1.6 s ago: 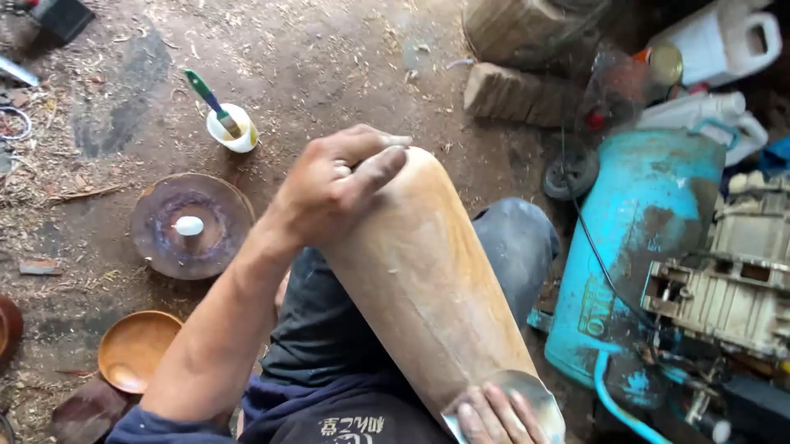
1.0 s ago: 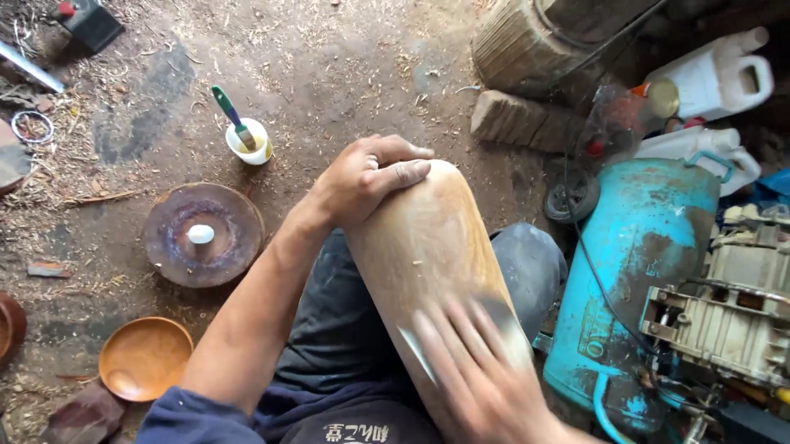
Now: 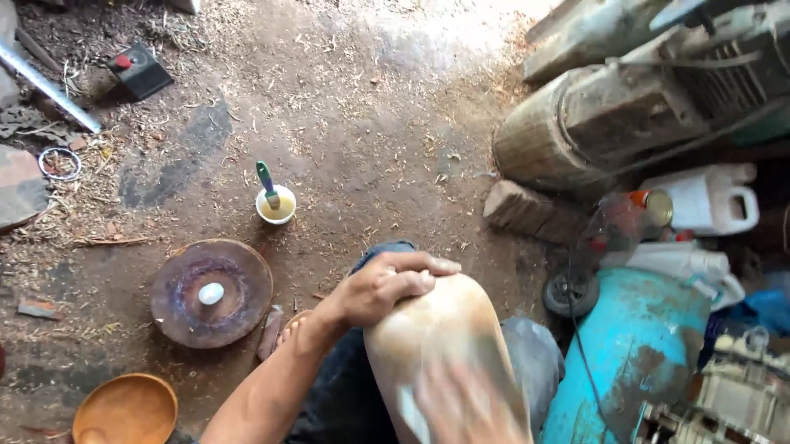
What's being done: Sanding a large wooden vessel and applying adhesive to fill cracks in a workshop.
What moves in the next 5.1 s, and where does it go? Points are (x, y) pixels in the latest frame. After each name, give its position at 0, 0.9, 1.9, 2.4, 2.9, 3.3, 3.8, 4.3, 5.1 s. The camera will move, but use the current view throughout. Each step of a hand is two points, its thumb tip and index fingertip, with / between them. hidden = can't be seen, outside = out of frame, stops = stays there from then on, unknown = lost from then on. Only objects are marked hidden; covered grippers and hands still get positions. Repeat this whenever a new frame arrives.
large wooden vase: (442, 360) (438, 345) (469, 353) (472, 357) (474, 376) (464, 362) (467, 384) (448, 368) (455, 364)
sandpaper sheet: (459, 385) (498, 393) (454, 402) outside (448, 437) (440, 364) (438, 372) (436, 384) outside
left hand: (419, 284)/(452, 274) (431, 295)/(462, 287) (426, 294)/(458, 286) (416, 290)/(447, 283) (410, 285)/(443, 277) (407, 280)/(442, 273) (406, 284)/(439, 279) (403, 289)/(435, 284) (402, 281)/(433, 274)
right hand: (427, 404)/(419, 384) (452, 404)/(453, 397) (425, 418)/(430, 402) (405, 433)/(414, 423) (410, 415)/(406, 404) (393, 326)/(395, 310) unknown

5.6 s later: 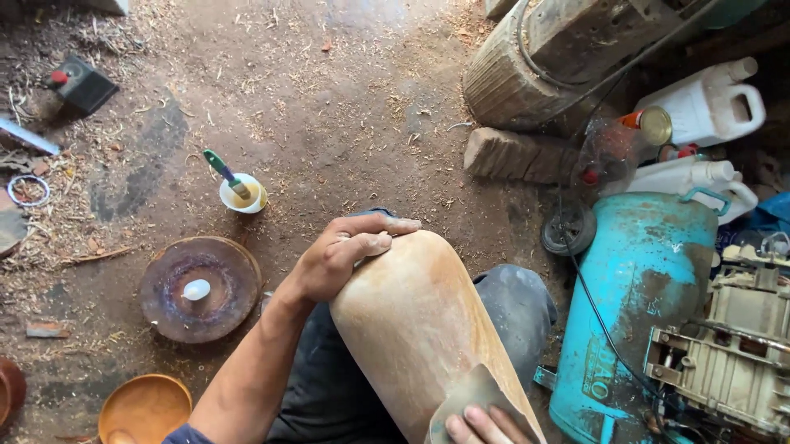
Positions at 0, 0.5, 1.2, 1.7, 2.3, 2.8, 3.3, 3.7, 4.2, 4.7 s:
large wooden vase: (426, 339) (428, 319) stops
sandpaper sheet: (475, 405) (566, 220) (564, 376) (551, 371) (536, 366) (534, 364) (534, 362) (533, 363) (534, 362) (529, 357)
small white glue bottle: (196, 290) (196, 290) (198, 277) (221, 315) (319, 370) (326, 364) (311, 327) (307, 308) (308, 307) (328, 352)
left hand: (375, 245)/(410, 232) (247, 262)/(256, 259) (209, 277)/(184, 267) (258, 320)/(202, 290) (348, 373)/(324, 330) (351, 367)/(331, 327) (340, 337)/(319, 292) (339, 329)/(320, 276) (338, 329)/(321, 275) (351, 362)/(335, 309)
right hand: (457, 430)/(445, 415) (568, 245)/(565, 226) (572, 383)/(574, 379) unknown

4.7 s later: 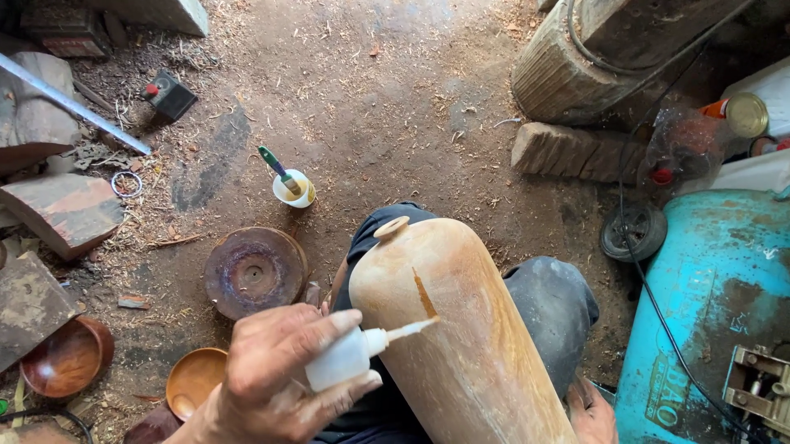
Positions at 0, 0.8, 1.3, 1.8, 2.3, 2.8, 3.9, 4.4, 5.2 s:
sandpaper sheet: (580, 390) (578, 396) (574, 397) (577, 401) (573, 399) (574, 400) (568, 399) (562, 412) (564, 414)
small white glue bottle: (341, 358) (355, 394) (365, 389) (390, 419) outside outside outside outside outside
left hand: (370, 372)/(357, 316) (385, 404)/(371, 352) (396, 407)/(385, 358) (416, 425)/(399, 382) outside/(419, 402) outside/(433, 411) outside/(413, 418) outside/(379, 417) outside/(425, 424)
right hand: (572, 394)/(575, 383) (573, 399)/(577, 387) (566, 399)/(571, 387) (569, 402)/(572, 387) (566, 401)/(572, 386) (566, 400)/(570, 385) (562, 400)/(563, 388) (571, 421)/(572, 407) (572, 424)/(564, 406)

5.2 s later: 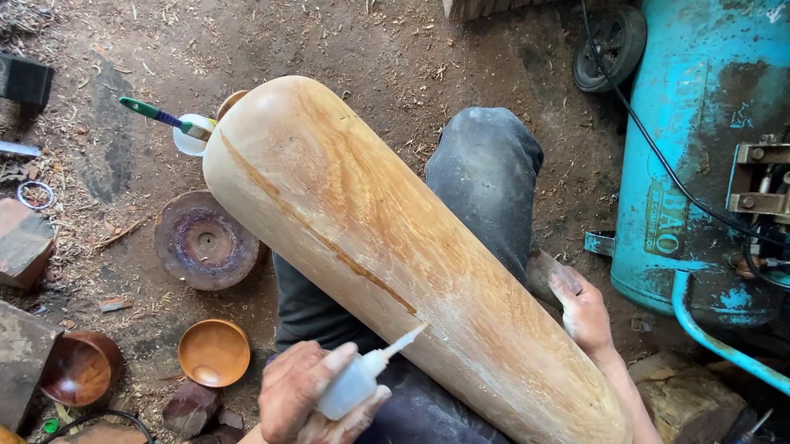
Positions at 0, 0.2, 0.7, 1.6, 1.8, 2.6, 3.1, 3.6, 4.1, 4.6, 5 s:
small white glue bottle: (349, 385) (352, 387) (355, 389) (385, 404) (424, 420) (441, 424) (445, 429) (414, 418) (390, 407) (158, 239) (199, 232)
left hand: (378, 384)/(348, 347) (377, 382)/(350, 350) (392, 390)/(365, 356) (419, 405)/(395, 369) (444, 422)/(431, 382) (462, 436)/(452, 389) (463, 435)/(454, 390) (438, 425)/(426, 376) (414, 414)/(405, 366) (184, 247)/(142, 230) (208, 230)/(189, 228)

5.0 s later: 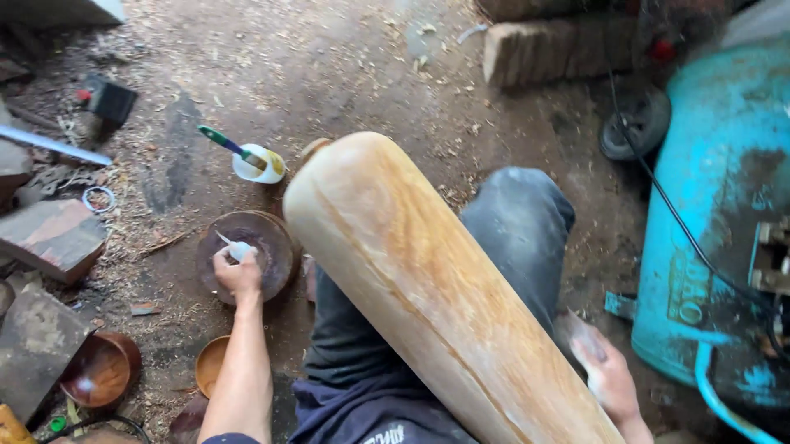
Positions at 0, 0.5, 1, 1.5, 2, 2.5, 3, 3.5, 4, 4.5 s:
large wooden vase: (434, 296) (434, 296) (434, 296) (413, 296) (419, 309) (416, 319) (424, 324) (421, 303) stops
sandpaper sheet: (578, 338) (589, 325) (607, 305) (444, 332) (391, 319) (508, 389) (486, 386) (493, 402) (493, 380) (493, 382)
small white glue bottle: (239, 252) (239, 250) (219, 260) (219, 260) (219, 260) (219, 260) (219, 260) (219, 260) (219, 260) (204, 260)
left hand: (247, 250)/(231, 247) (256, 252)/(213, 248) (255, 234)/(265, 195) (294, 245)/(325, 179) (300, 260)/(336, 193) (292, 264)/(336, 190) (303, 277)/(342, 201) (223, 254)/(220, 249) (251, 252)/(199, 251) (236, 248)/(217, 248)

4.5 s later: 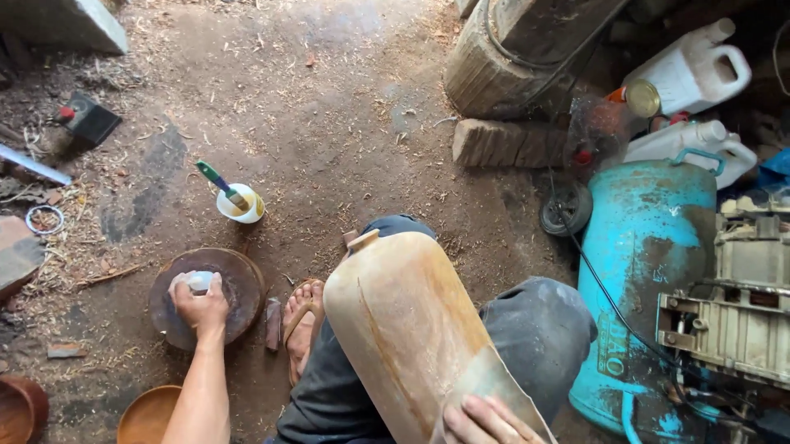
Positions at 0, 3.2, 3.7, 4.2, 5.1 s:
sandpaper sheet: (488, 395) hidden hidden (498, 420) (447, 259)
small white glue bottle: (197, 281) (340, 293) (339, 295) (325, 317) (358, 352)
left hand: (215, 275)/(195, 273) (335, 347)/(324, 297) (339, 350)/(327, 296) (291, 375)/(269, 310) (317, 399)/(298, 333)

